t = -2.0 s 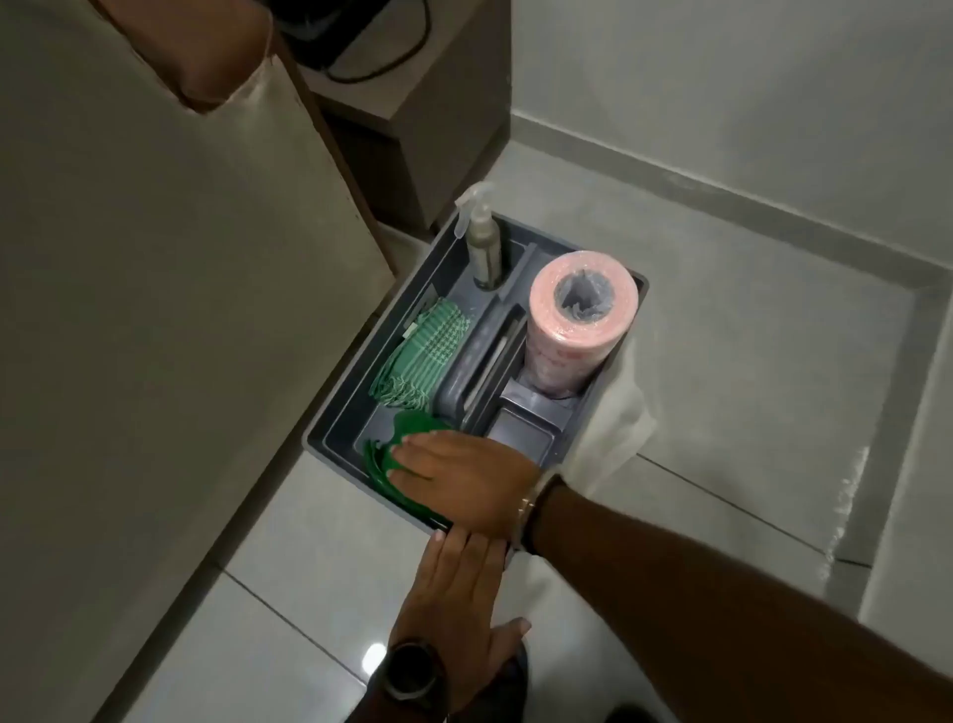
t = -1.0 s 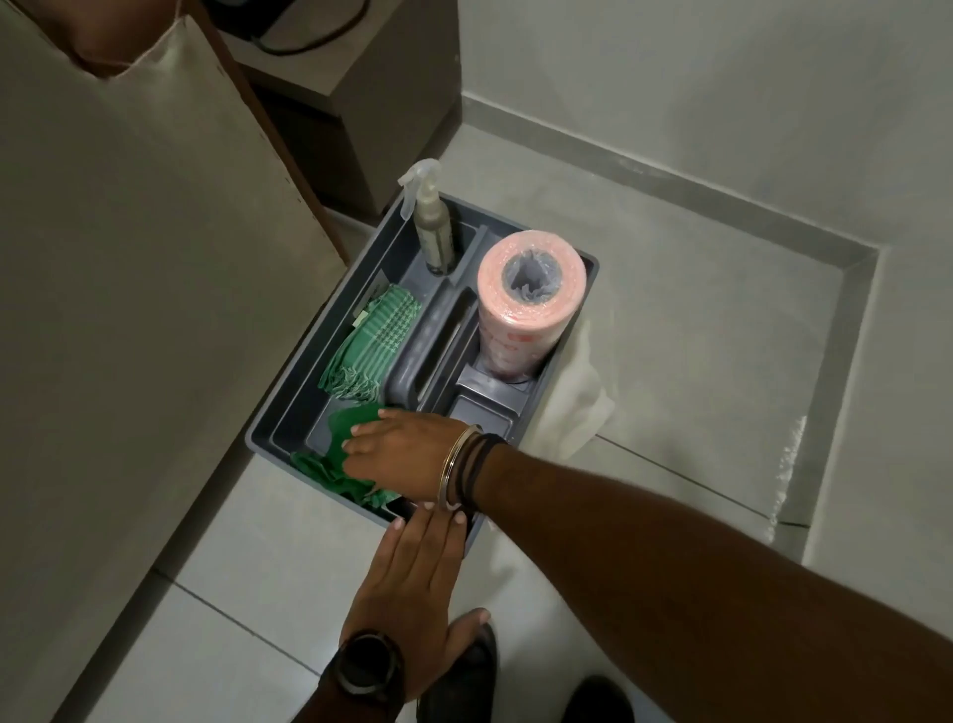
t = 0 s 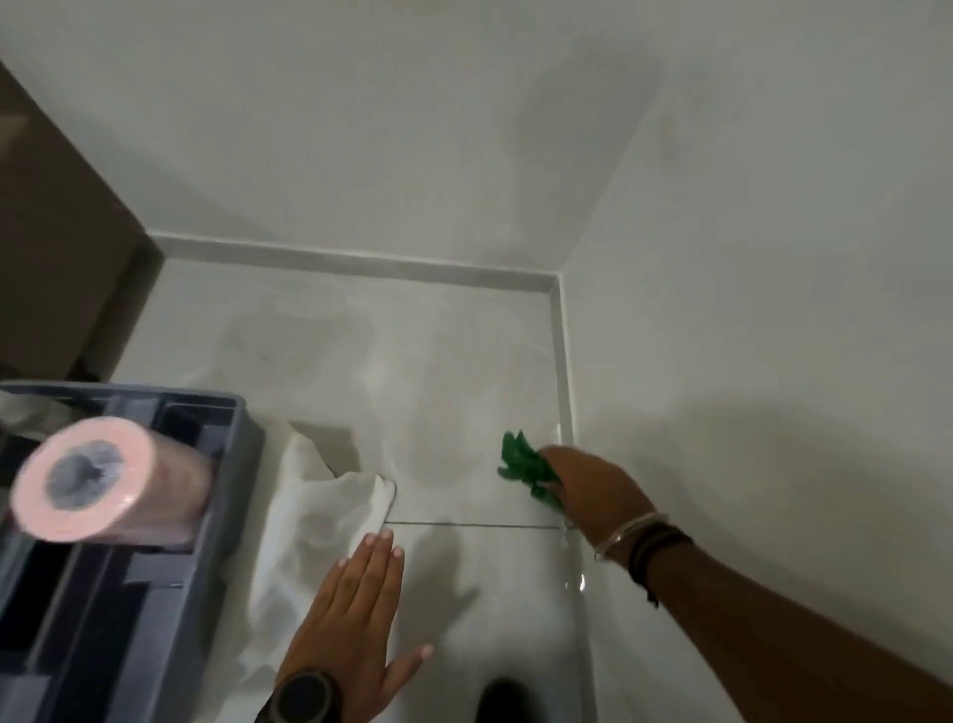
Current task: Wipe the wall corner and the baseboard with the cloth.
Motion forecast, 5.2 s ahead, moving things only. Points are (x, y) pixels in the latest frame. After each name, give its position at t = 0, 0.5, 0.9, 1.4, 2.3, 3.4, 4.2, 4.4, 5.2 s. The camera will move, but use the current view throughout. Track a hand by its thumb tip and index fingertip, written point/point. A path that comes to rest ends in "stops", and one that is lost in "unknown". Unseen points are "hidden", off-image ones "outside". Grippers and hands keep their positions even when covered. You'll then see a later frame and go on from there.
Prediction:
plain green cloth: (529, 467) (528, 411) (536, 428) (536, 437) (538, 542) (531, 416) (534, 479) (537, 510) (536, 536)
left hand: (426, 654)/(394, 560) (460, 529)/(430, 489) (456, 548)/(426, 502) stops
right hand: (534, 478)/(533, 467) (546, 416)/(543, 411) (516, 457)/(533, 419) (524, 457)/(545, 434) (516, 564)/(553, 540) (518, 434)/(551, 411) (536, 505)/(561, 476) (545, 545)/(561, 506) (520, 562)/(547, 533)

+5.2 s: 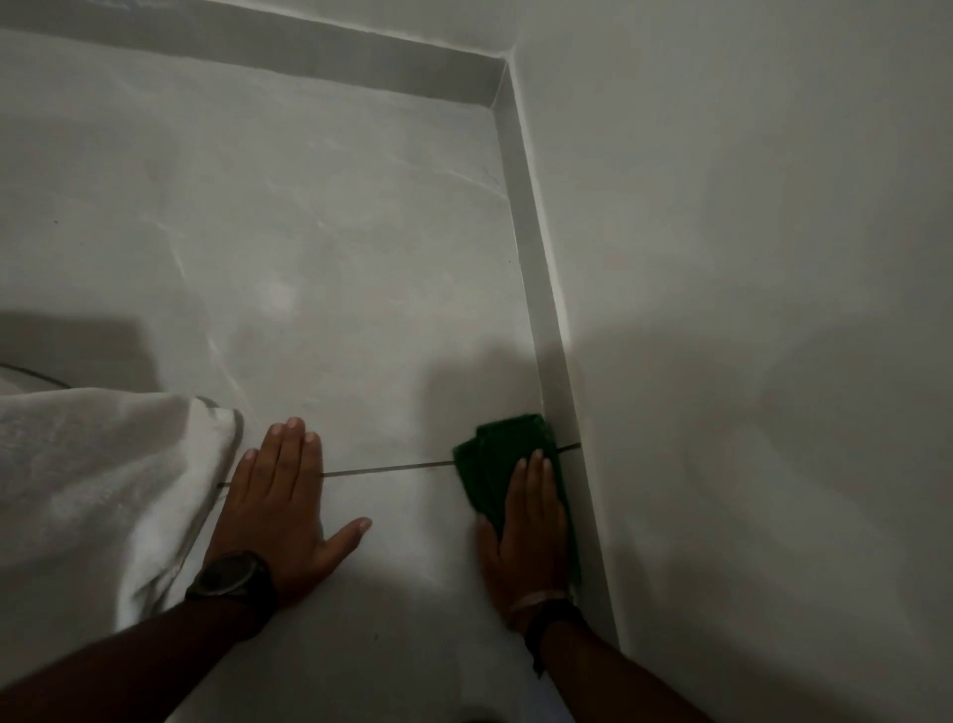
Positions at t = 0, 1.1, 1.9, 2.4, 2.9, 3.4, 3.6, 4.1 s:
plain green cloth: (506, 470) (499, 344) (528, 553) (507, 436) (482, 307) (493, 348) (503, 417) (515, 569)
right hand: (483, 516)/(523, 462) (487, 380)/(511, 337) (520, 607)/(545, 545) (512, 477)/(537, 426) (493, 339)/(513, 297) (497, 393)/(518, 341) (502, 465)/(528, 409) (496, 625)/(545, 557)

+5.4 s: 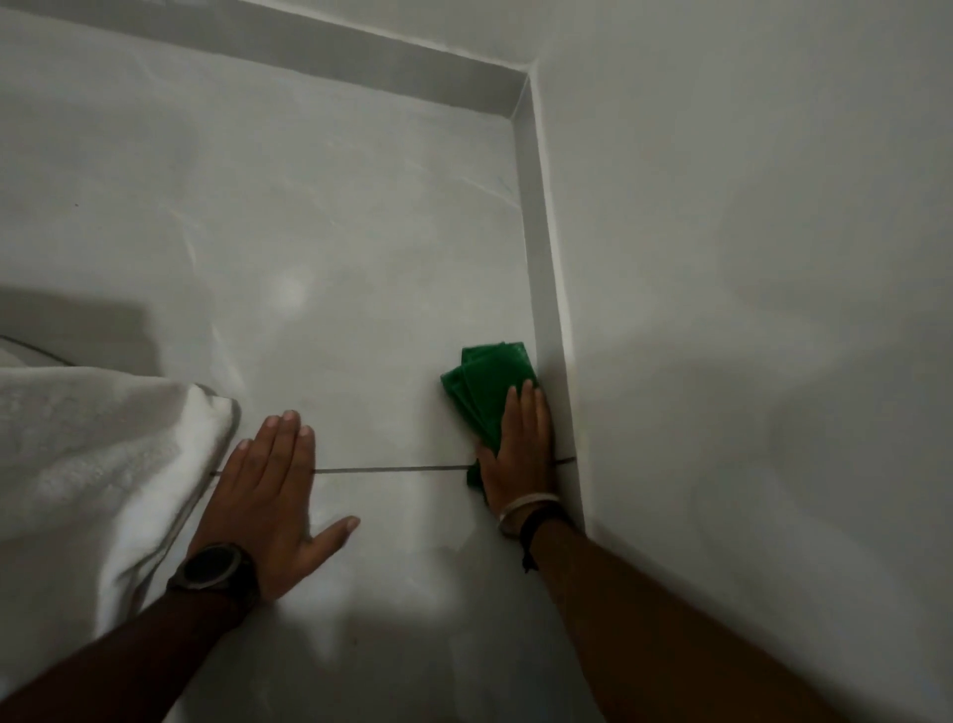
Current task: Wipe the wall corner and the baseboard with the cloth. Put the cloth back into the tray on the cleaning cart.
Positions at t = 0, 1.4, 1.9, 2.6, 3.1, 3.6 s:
plain green cloth: (488, 391) (482, 325) (492, 467) (622, 585) hidden hidden
left hand: (352, 520)/(304, 435) (351, 518)/(304, 434) (353, 518)/(303, 433) outside/(147, 487) unknown
right hand: (486, 442)/(515, 386) (475, 368)/(512, 326) (497, 537)/(517, 469) (687, 670)/(689, 554) unknown

